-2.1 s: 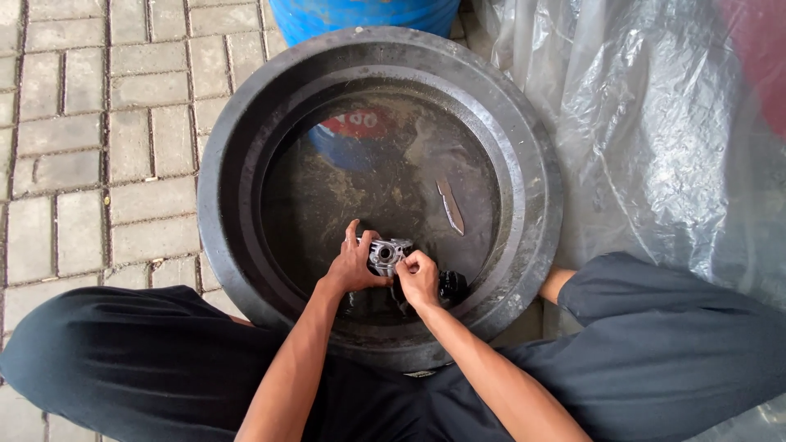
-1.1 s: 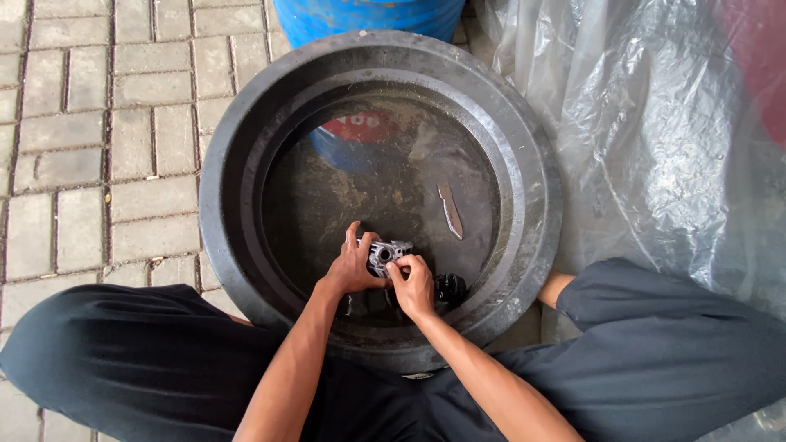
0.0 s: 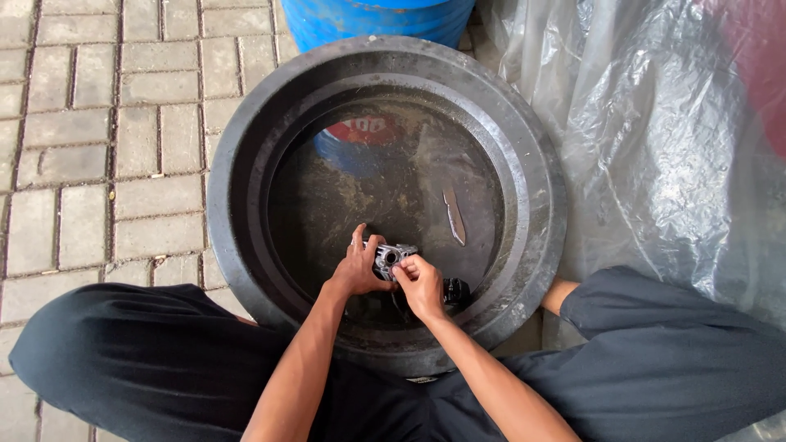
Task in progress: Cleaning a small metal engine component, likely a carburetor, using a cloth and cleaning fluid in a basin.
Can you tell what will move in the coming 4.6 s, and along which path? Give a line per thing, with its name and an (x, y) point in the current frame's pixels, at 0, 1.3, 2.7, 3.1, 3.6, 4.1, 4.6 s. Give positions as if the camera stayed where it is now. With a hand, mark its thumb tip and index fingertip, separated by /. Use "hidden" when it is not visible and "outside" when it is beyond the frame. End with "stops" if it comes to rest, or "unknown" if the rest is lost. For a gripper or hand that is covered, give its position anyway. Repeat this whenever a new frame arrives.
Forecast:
right hand: (394, 272)/(399, 269) (397, 271)/(406, 288) (392, 272)/(397, 293) (393, 269)/(399, 286) (393, 269)/(403, 288) (392, 274)/(407, 293) (393, 277)/(404, 295)

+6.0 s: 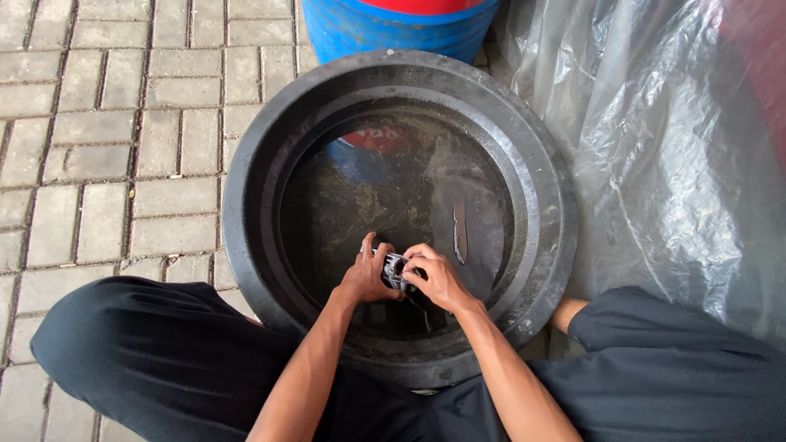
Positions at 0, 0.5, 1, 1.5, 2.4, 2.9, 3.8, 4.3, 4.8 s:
right hand: (404, 277)/(407, 275) (405, 278)/(409, 276) (403, 279)/(408, 276) (404, 277)/(408, 275) (409, 259)/(412, 259) (401, 279)/(403, 277) (397, 277)/(406, 275) stops

